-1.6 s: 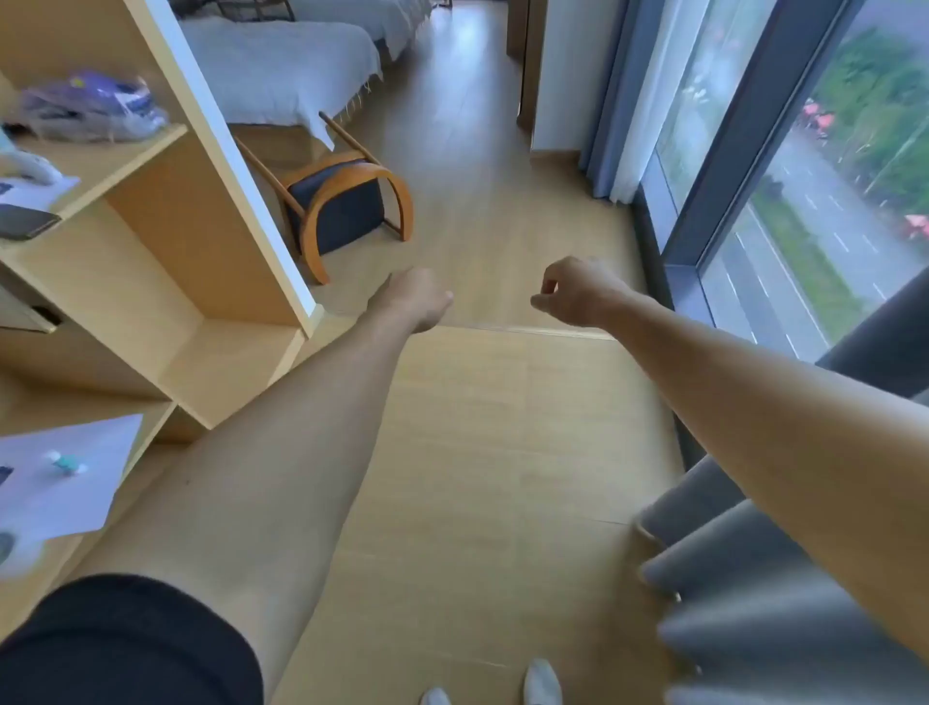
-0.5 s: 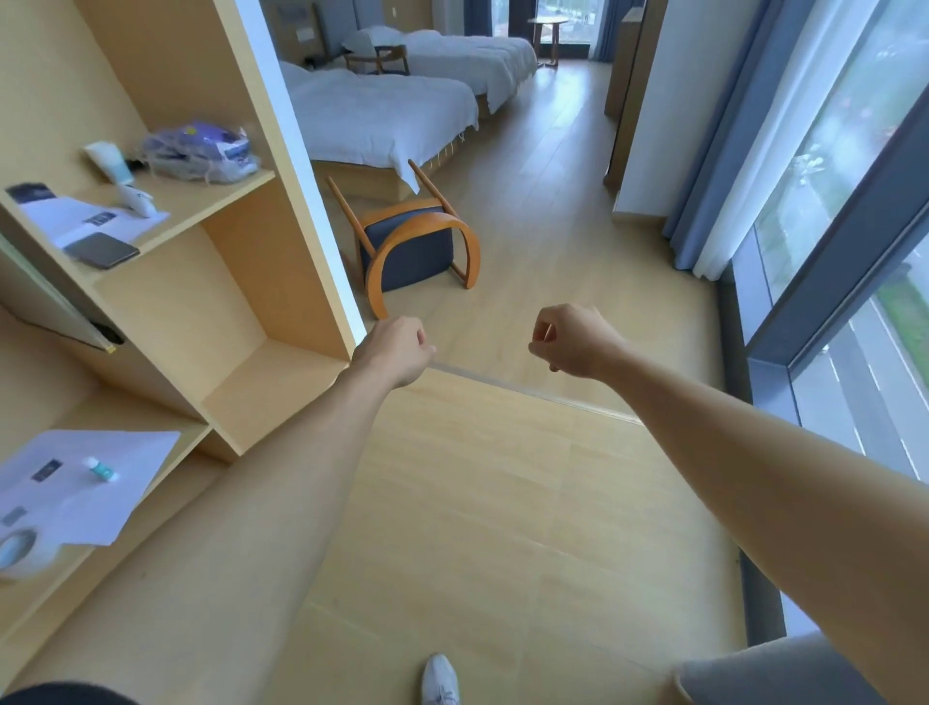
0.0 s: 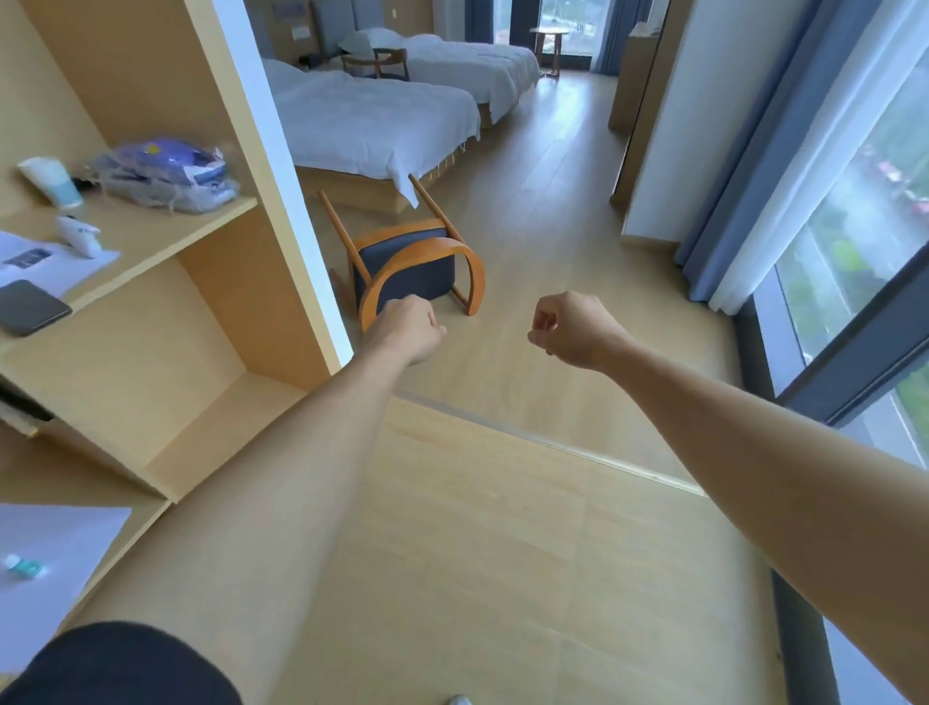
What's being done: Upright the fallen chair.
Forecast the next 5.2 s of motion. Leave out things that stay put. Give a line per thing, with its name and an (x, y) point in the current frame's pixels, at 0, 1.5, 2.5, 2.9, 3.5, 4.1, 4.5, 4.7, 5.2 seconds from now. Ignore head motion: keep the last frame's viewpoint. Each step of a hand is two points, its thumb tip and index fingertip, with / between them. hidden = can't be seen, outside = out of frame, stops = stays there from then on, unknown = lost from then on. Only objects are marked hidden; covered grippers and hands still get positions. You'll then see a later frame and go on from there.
wooden armchair with dark seat: (409, 269) (409, 269) (409, 269) (404, 268) (402, 264) (397, 254) (393, 237) (387, 231) (387, 206)
left hand: (443, 323)/(433, 334) (426, 207)/(417, 210) (421, 244)/(411, 258) (418, 246)/(411, 259) (415, 232)/(408, 248) (379, 175)/(373, 187) (360, 138)/(351, 147) (354, 126)/(345, 134) (384, 112)/(379, 115)
right hand: (535, 333)/(539, 339) (458, 195)/(457, 194) (446, 247)/(435, 228) (442, 258)/(429, 234) (438, 240)/(421, 217) (401, 190)/(389, 171) (376, 153)/(374, 148) (368, 140)/(369, 137) (374, 112)/(380, 111)

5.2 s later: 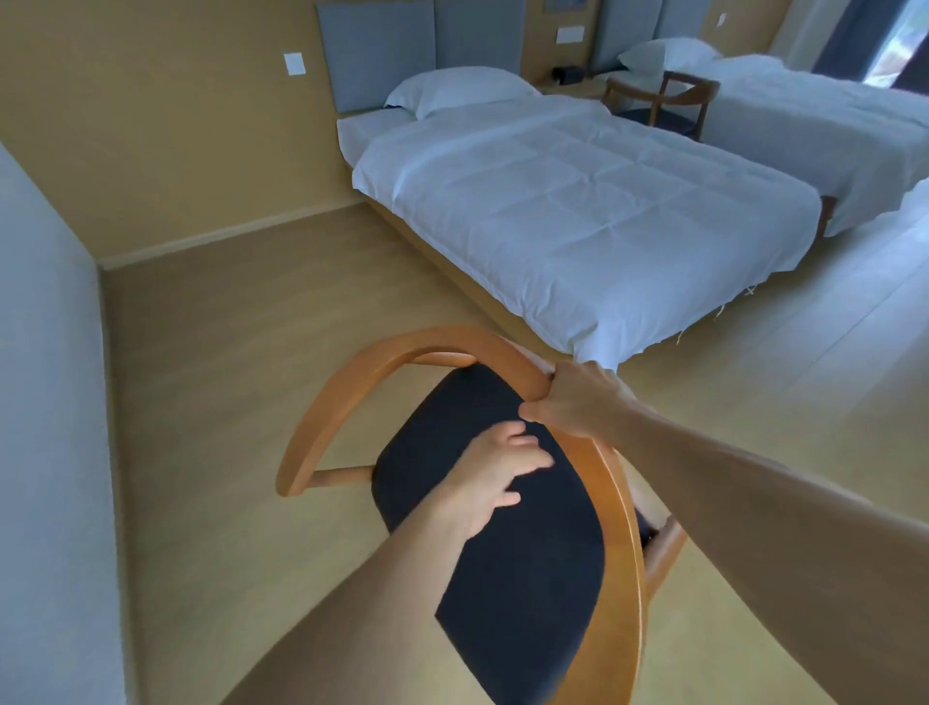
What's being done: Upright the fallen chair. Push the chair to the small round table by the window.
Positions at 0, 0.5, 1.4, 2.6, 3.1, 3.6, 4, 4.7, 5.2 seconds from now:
wooden armchair with dark seat: (501, 509) (576, 441) (891, 680) outside outside outside outside outside outside
left hand: (548, 447)/(538, 418) (733, 430)/(689, 380) outside outside outside outside outside outside outside
right hand: (521, 411)/(547, 405) (647, 363)/(668, 375) outside unknown

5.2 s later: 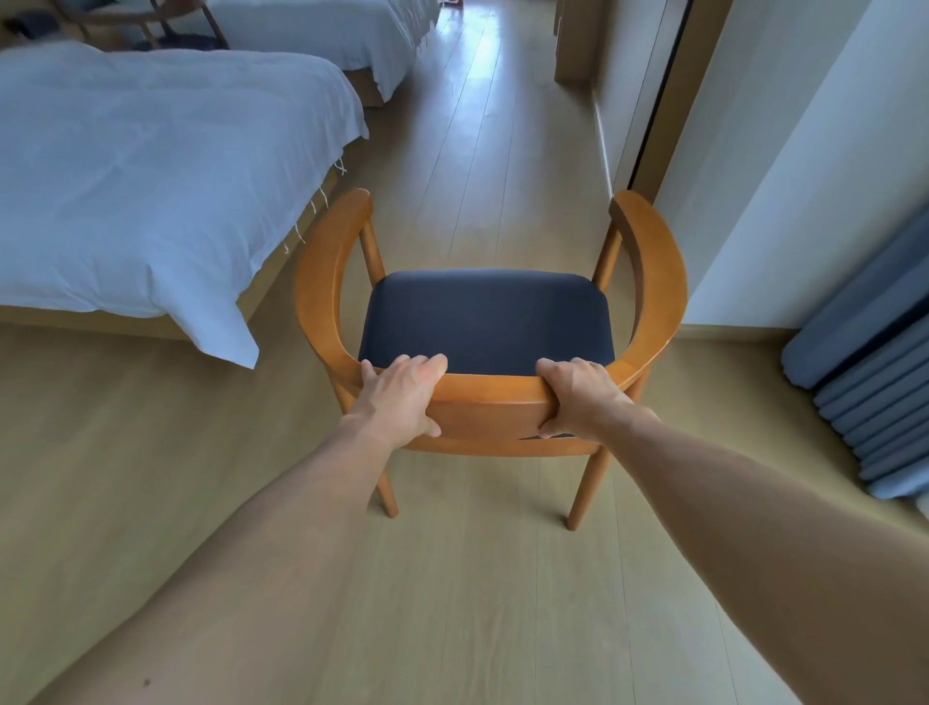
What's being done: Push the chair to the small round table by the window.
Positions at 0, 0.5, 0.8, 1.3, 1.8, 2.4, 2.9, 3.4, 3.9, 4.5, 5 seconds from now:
wooden armchair with dark seat: (486, 333) (473, 227) (478, 188) (484, 136) (470, 100) (471, 72) (474, 52) (468, 32) (471, 17) outside outside
left hand: (439, 429)/(437, 386) (450, 303)/(449, 266) (456, 257)/(454, 224) (454, 193)/(452, 161) (449, 151)/(447, 124) (459, 116)/(457, 94) (457, 91)/(458, 74) (456, 68)/(455, 49) (456, 51)/(457, 34) (459, 29)/(459, 13) (458, 15)/(459, 2)
right hand: (532, 434)/(539, 390) (522, 298)/(521, 265) (518, 254)/(521, 223) (510, 195)/(512, 171) (498, 151)/(500, 128) (503, 117)/(505, 96) (496, 89)/(494, 73) (490, 68)/(489, 54) (488, 51)/(488, 36) (487, 27)/(486, 15) (483, 13)/(483, 0)

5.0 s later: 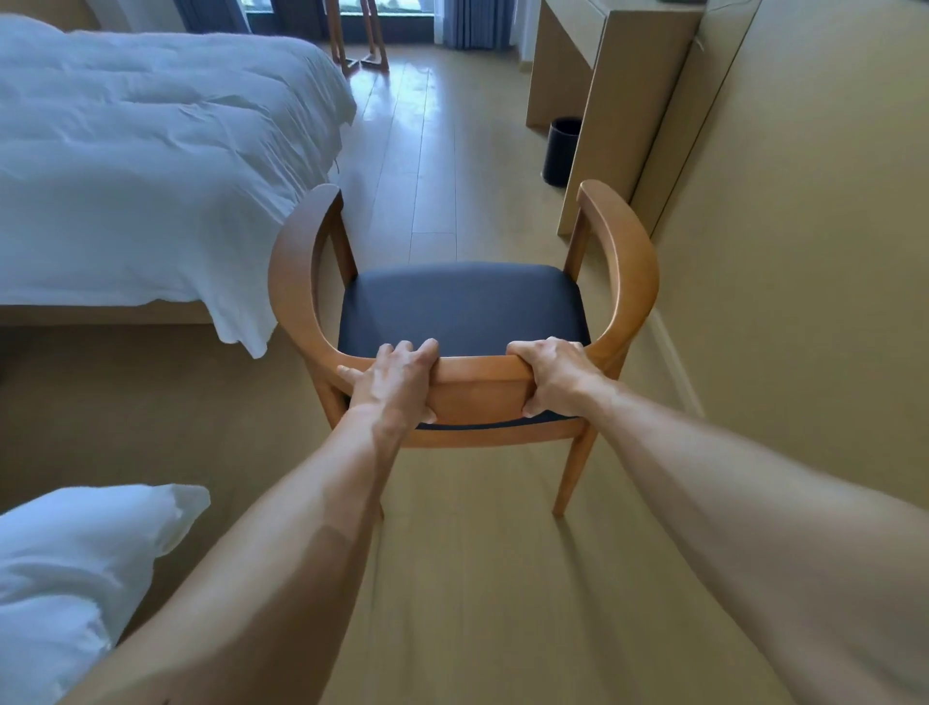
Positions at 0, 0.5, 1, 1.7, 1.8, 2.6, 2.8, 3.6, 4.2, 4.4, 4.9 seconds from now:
wooden armchair with dark seat: (462, 323) (461, 213) (448, 151) (439, 94) (440, 87) (434, 43) (430, 33) (435, 1) outside outside outside
left hand: (426, 421)/(425, 375) (432, 285)/(431, 250) (427, 210)/(426, 180) (421, 140)/(422, 117) (423, 133)/(424, 109) (433, 81)/(433, 64) (434, 69)/(434, 54) (452, 26)/(447, 18) (442, 9)/(437, 2) (432, 7)/outside outside
right hand: (519, 416)/(514, 376) (500, 280)/(495, 250) (483, 205)/(478, 179) (465, 137)/(460, 116) (466, 127)/(462, 109) (468, 77)/(464, 59) (464, 67)/(462, 50) (456, 30)/(456, 19) (446, 10)/outside (439, 3)/outside outside

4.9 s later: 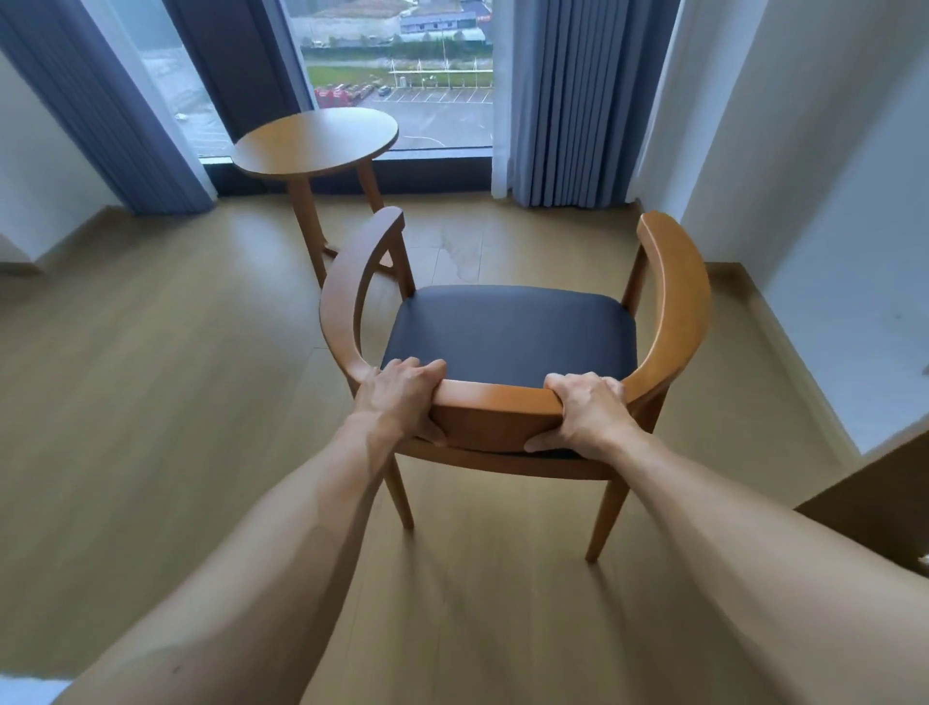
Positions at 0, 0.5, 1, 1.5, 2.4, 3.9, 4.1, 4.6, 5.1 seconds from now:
wooden armchair with dark seat: (511, 349) (513, 247) (519, 187) (512, 181) (223, 248) outside outside outside outside
left hand: (440, 436)/(434, 390) (420, 309)/(417, 272) (469, 248)/(460, 221) (460, 233)/(457, 213) (187, 322)/(168, 296) outside outside outside outside
right hand: (515, 435)/(541, 401) (483, 317)/(511, 298) (519, 246)/(538, 229) (513, 240)/(533, 226) (257, 307)/(268, 287) outside/(7, 231) outside outside outside

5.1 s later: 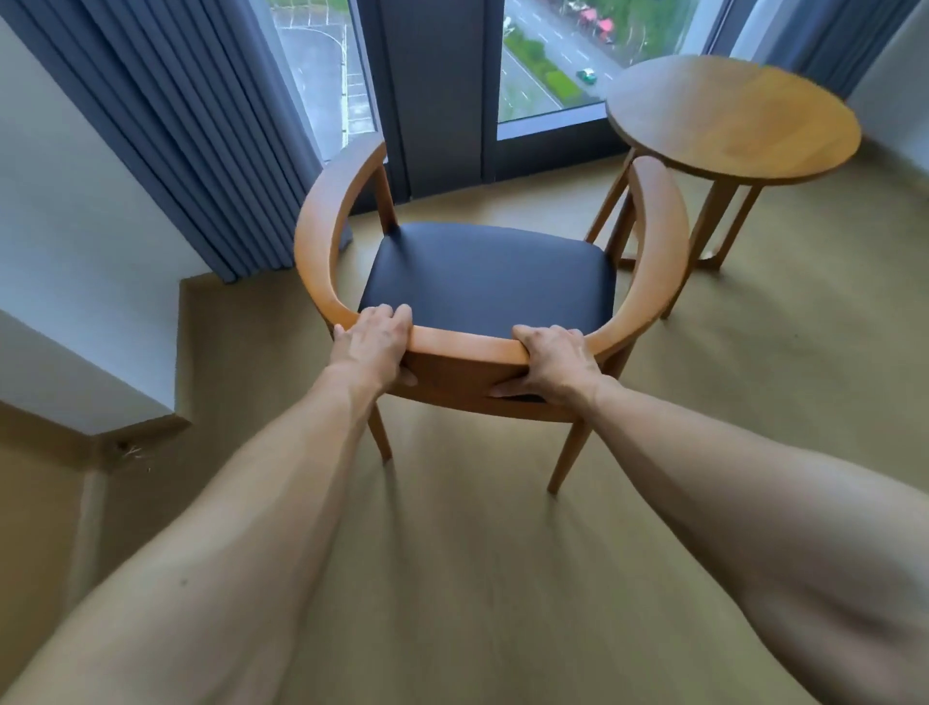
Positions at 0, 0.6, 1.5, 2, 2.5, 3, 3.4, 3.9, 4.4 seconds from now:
wooden armchair with dark seat: (488, 288) (384, 223) (375, 145) (406, 106) (431, 86) (439, 79) (438, 91) (428, 99) (421, 104)
left hand: (405, 381)/(400, 338) (304, 293)/(304, 254) (301, 183)/(305, 153) (340, 143)/(346, 118) (365, 121)/(377, 100) (370, 111)/(385, 95) (369, 124)/(387, 105) (364, 136)/(378, 116) (357, 137)/(375, 121)
right hand: (489, 386)/(515, 361) (365, 310)/(391, 289) (334, 209)/(359, 201) (363, 166)/(385, 163) (384, 142)/(407, 134) (385, 138)/(408, 130) (381, 155)/(403, 148) (378, 172)/(399, 160) (365, 171)/(387, 161)

